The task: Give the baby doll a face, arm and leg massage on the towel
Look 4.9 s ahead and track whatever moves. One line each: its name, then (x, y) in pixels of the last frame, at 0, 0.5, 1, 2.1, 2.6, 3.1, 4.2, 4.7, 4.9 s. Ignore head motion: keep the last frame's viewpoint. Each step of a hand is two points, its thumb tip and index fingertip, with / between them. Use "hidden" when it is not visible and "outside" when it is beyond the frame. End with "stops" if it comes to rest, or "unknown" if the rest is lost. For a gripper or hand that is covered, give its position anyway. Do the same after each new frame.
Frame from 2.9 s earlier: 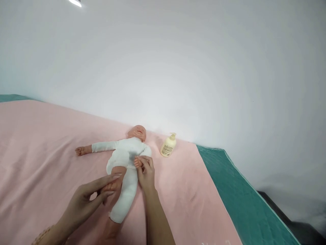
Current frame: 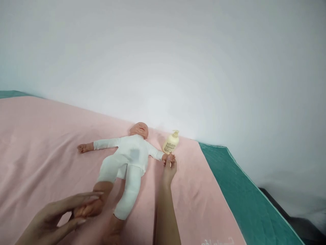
right hand: (169, 154)/(169, 155) (173, 155)/(170, 163) (158, 156)/(161, 150) (171, 154)/(171, 155) (174, 154)/(170, 158) (148, 159)/(148, 152) (167, 154)/(168, 153) (173, 154)/(170, 162) (173, 154)/(170, 162)

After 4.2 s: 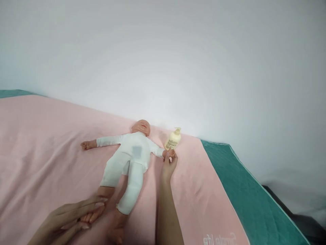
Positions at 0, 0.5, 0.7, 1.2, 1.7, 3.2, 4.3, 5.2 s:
right hand: (169, 151)/(170, 151) (175, 151)/(171, 159) (175, 151)/(171, 159) (154, 154)/(157, 149) (141, 160)/(136, 155) (156, 154)/(160, 148) (165, 152)/(165, 150) (147, 216)/(152, 198)

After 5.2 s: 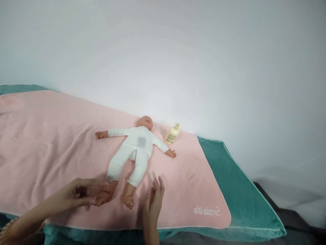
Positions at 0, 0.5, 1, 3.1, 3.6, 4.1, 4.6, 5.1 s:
right hand: (151, 189)/(155, 177) (126, 205)/(132, 188) (129, 204)/(134, 190) (134, 197)/(137, 183) (145, 161)/(146, 149) (149, 147)/(150, 138) (140, 191)/(145, 175) (128, 198)/(127, 188)

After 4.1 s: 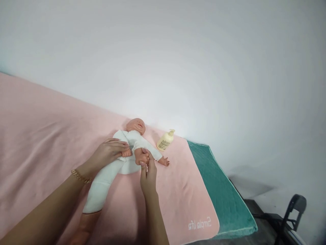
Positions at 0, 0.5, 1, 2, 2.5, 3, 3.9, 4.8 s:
left hand: (125, 150)/(127, 150) (94, 130)/(92, 128) unknown
right hand: (143, 160)/(144, 148) (131, 216)/(138, 194) (114, 226)/(113, 212) (141, 166)/(141, 154) (127, 223)/(130, 207) (120, 236)/(124, 221) (139, 164)/(139, 153) (121, 236)/(121, 220)

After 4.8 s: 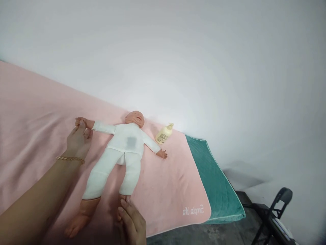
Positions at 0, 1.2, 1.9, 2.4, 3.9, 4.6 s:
left hand: (85, 121)/(84, 121) (124, 143)/(128, 144) (83, 123)/(84, 126) (88, 122)/(89, 120) (86, 123)/(88, 122) (97, 122)/(91, 120)
right hand: (120, 220)/(120, 206) (137, 160)/(135, 146) (118, 221)/(118, 209) (124, 215)/(125, 201) (122, 220)/(121, 207) (135, 197)/(135, 183)

